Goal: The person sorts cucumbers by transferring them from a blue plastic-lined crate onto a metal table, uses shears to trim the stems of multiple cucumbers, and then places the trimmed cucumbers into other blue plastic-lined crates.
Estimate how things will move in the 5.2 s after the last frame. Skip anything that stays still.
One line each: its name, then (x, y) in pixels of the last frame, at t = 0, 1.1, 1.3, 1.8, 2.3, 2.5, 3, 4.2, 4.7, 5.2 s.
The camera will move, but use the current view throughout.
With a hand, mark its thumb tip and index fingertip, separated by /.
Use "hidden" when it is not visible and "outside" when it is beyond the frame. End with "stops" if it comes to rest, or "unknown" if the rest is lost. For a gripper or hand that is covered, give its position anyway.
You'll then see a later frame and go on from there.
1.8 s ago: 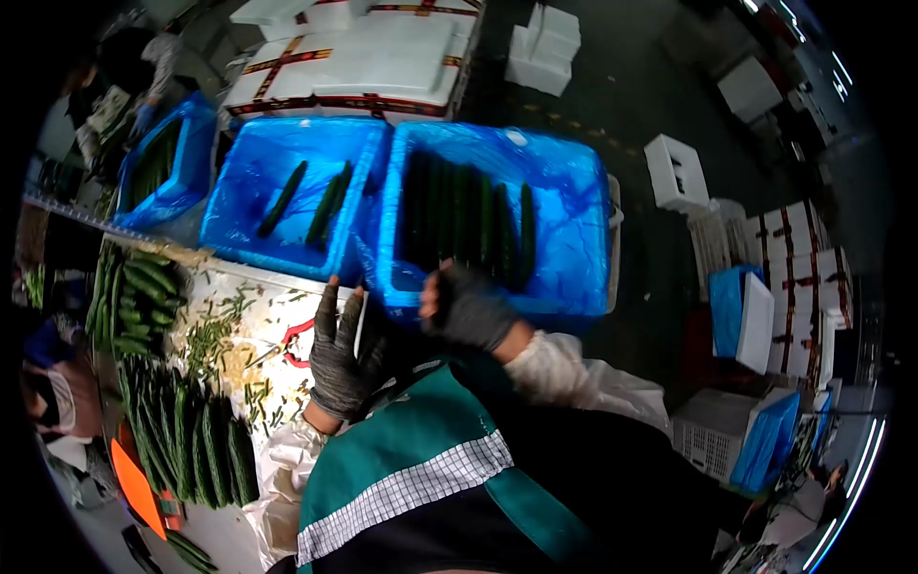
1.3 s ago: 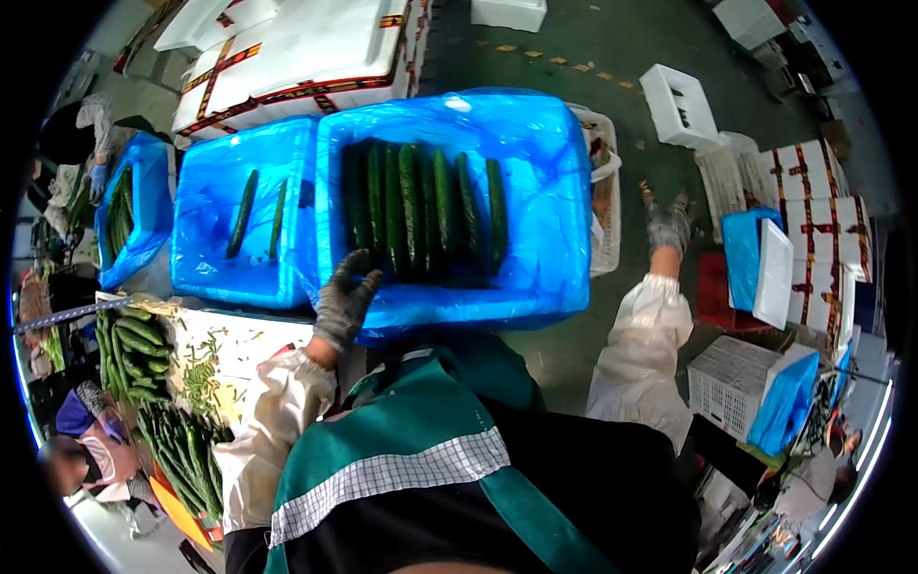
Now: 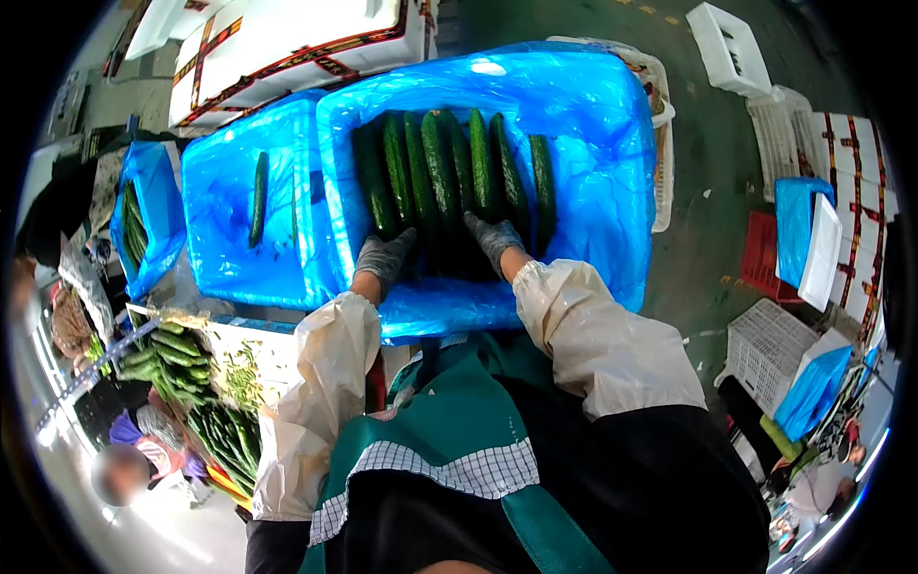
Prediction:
bunch of cucumbers: (438, 175) (439, 180) (440, 177) (443, 178) (443, 175) (446, 177) (452, 173) (451, 169) (452, 184) (394, 196)
left hand: (411, 234)/(393, 236) (431, 228)/(434, 225) (429, 234)/(424, 224) (437, 236)/(433, 226) (445, 231)/(443, 225) (439, 228)/(438, 221) (456, 208)/(459, 210) (446, 175)/(459, 183) (455, 222)/(456, 214) (441, 292)/(418, 257)
right hand: (469, 216)/(496, 224) (476, 208)/(475, 226) (482, 202)/(465, 222) (480, 203)/(472, 218) (470, 199)/(460, 222) (469, 202)/(482, 218) (476, 189)/(488, 202) (473, 182)/(478, 185) (483, 220)/(489, 202) (455, 272)/(463, 215)

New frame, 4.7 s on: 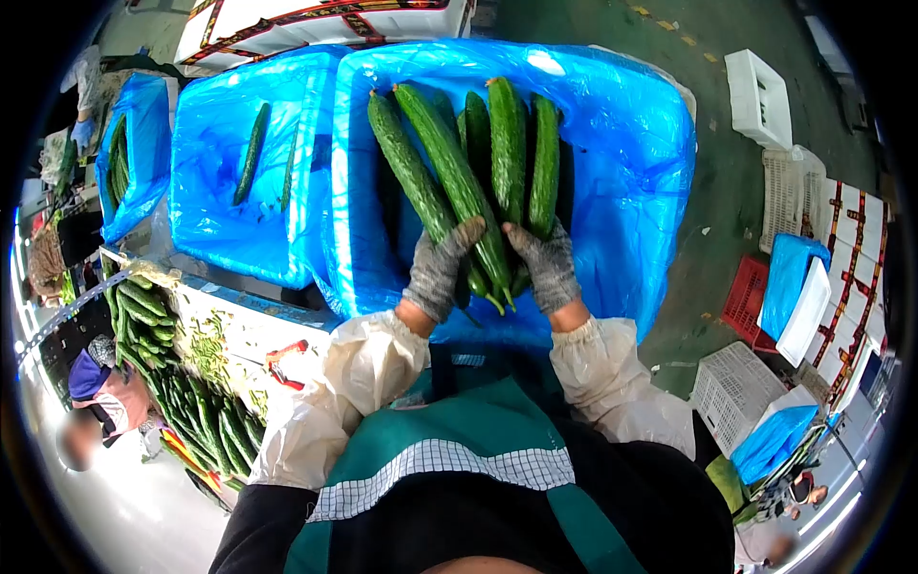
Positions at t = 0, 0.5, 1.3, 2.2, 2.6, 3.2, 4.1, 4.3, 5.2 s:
bunch of cucumbers: (476, 179) (430, 177) (269, 456) (299, 462) stops
long green cucumber: hidden hidden hidden (295, 471) (294, 484) (294, 484) (295, 495) stops
left hand: (478, 225)/(476, 214) (457, 308)/(436, 261) (288, 490)/(285, 474) (297, 499)/(321, 475) (323, 508)/(343, 505) (315, 492)/(308, 484) (302, 512)/(298, 504) (305, 512)/(299, 499) (297, 514)/(298, 510)
right hand: (506, 226)/(512, 206) (474, 286)/(492, 221) (265, 492)/(246, 468) (282, 476)/(264, 458) (277, 479)/(260, 468) (273, 479)/(259, 475) (296, 494)/(281, 489) stops

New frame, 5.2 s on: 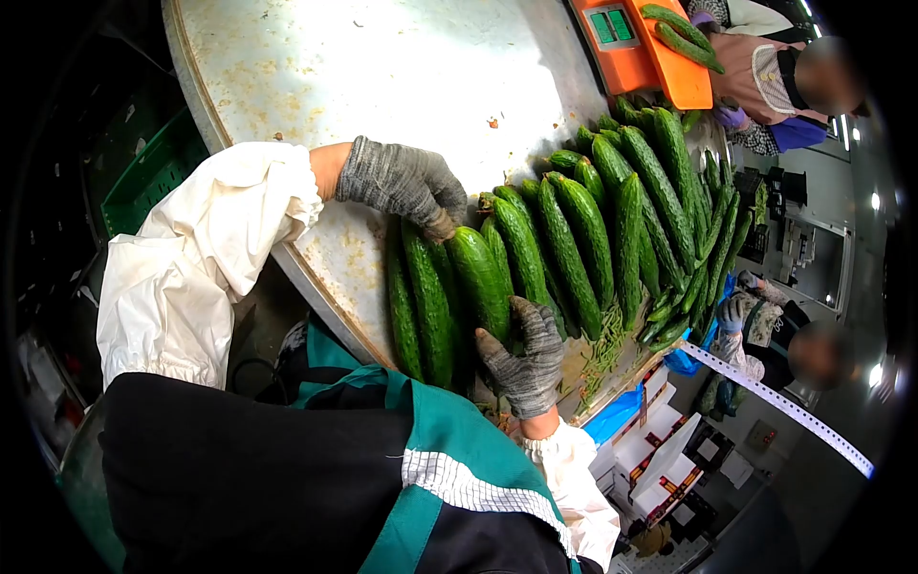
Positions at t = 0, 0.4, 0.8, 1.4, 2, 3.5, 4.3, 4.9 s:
long green cucumber: (483, 290) (473, 297) (467, 305) stops
left hand: (446, 239)/(445, 238) (458, 186)/(457, 182) (476, 220)/(493, 197) (480, 214)/(499, 196) (474, 185)/(480, 179) (489, 199)/(490, 195) (471, 210)/(488, 202) (482, 204)/(490, 199)
right hand: (483, 333)/(514, 301) (478, 334)/(506, 305) (514, 318)/(550, 296) (520, 300)/(550, 282) (534, 305)/(555, 287) (537, 302)/(557, 282) (529, 371)/(550, 357) (514, 433)/(530, 431)

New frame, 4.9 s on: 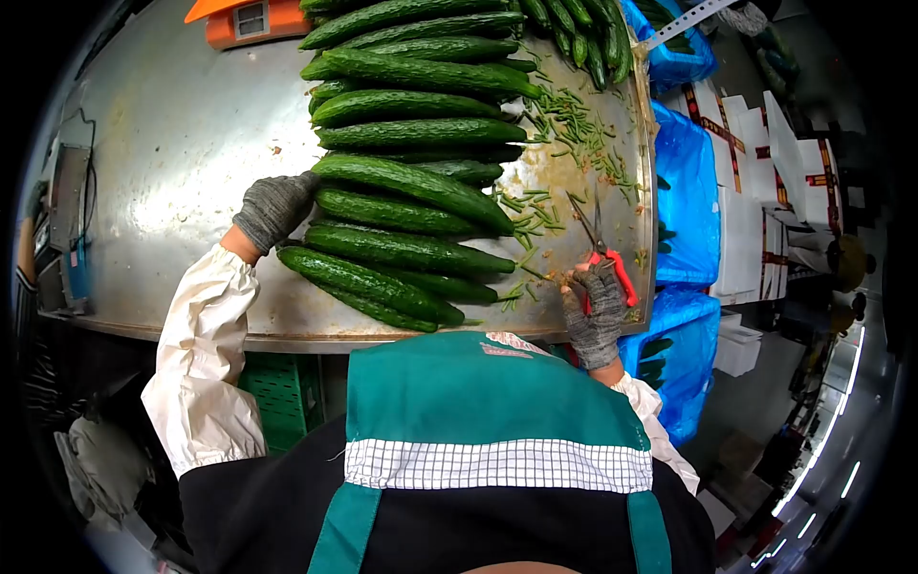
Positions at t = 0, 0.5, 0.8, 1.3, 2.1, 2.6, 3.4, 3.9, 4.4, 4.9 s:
long green cucumber: (416, 187) (416, 187) (416, 187) (416, 187) (421, 190) (421, 182) (514, 143) (520, 166) (513, 160) (433, 26)
left hand: (307, 193)/(310, 184) (308, 180)/(306, 179) (306, 144)/(307, 145) (622, 355)/(641, 342) (463, 220)/(475, 183) (463, 217)/(472, 182) (565, 189)/(571, 139) (567, 201)/(565, 153) (549, 184)/(564, 144) (477, 57)/(486, 23)
right hand: (566, 289)/(575, 273) (572, 312)/(582, 298) (584, 314)/(591, 301) (663, 321)/(658, 320) (672, 398)/(683, 389) (586, 293)/(609, 263) (592, 308)/(601, 291) (590, 298)/(600, 286) (582, 289)/(590, 280) (588, 280)/(593, 274)

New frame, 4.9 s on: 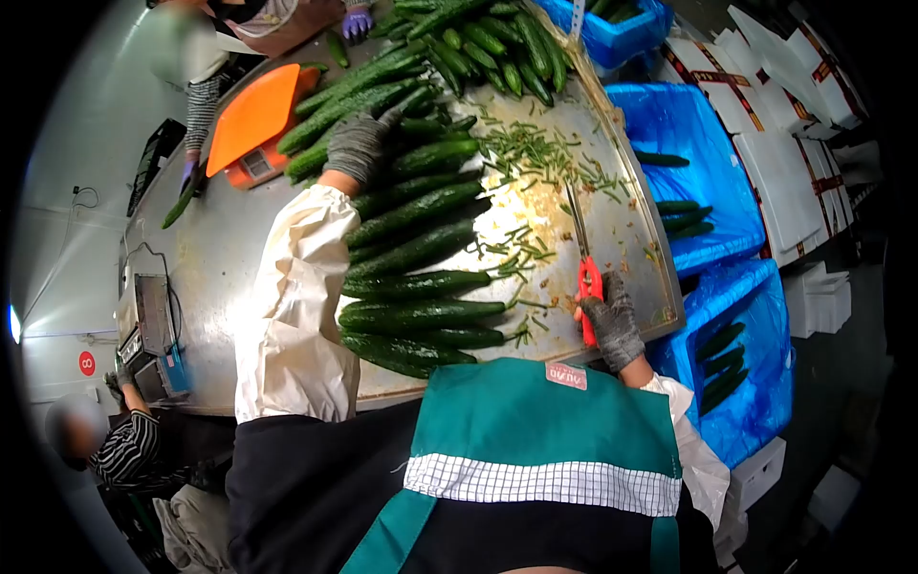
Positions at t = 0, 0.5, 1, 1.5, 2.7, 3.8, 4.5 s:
red-handled shears: (587, 263) (581, 267) (587, 263) (584, 262) (558, 266) (586, 267) (568, 297)
long green cucumber: (361, 136) (370, 156) hidden hidden hidden hidden hidden
long green cucumber: (410, 253) (414, 284) (421, 293) (425, 255) (437, 234) (351, 144) hidden
left hand: (403, 143)/(398, 112) (463, 285)/(467, 269) (468, 287)/(457, 273) (471, 242)/(466, 216) (492, 229)/(488, 193) (394, 125)/(388, 96) (457, 301)/(446, 270)
right hand: (581, 297)/(588, 288) (583, 304)/(589, 291) (587, 299)/(587, 282) (584, 301)/(585, 282) (559, 310)/(573, 290) (579, 305)/(589, 292) (573, 337)/(585, 311)

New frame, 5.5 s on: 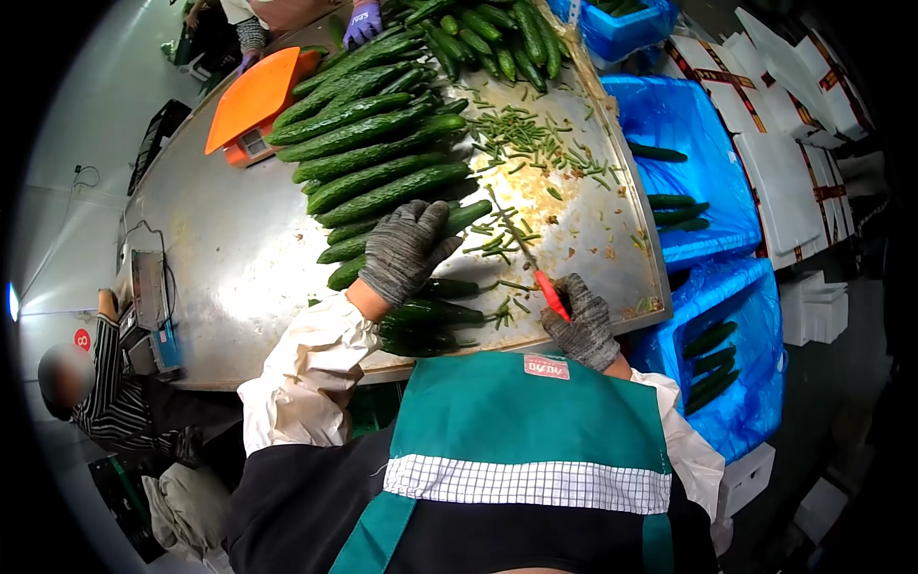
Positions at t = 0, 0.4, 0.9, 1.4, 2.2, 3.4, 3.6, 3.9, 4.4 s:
red-handled shears: (538, 274) (555, 251) (569, 256) (573, 258) (578, 251) (583, 245) (576, 248) (586, 258) (572, 253)
long green cucumber: (409, 241) (315, 117) (320, 109) (331, 100) stops
pair of green cucumbers: (416, 314) (416, 314) (416, 314) (402, 300) (378, 294) (335, 238) (347, 232) (376, 222) (409, 214)
left hand: (454, 240)/(441, 204) (368, 99)/(360, 75) (367, 95)/(360, 61) (446, 326)/(460, 281) (437, 313)/(440, 259) (427, 217)/(389, 153) (442, 204)/(407, 143) (459, 201)/(432, 144) (484, 206)/(456, 150)
right hand: (544, 310)/(557, 294) (554, 291)/(569, 278) (564, 296)/(577, 282) (569, 298)/(580, 284) (573, 295)/(582, 281) (573, 285)/(583, 265) (570, 290)/(578, 267) (575, 297)/(589, 269) (570, 299)/(587, 270)

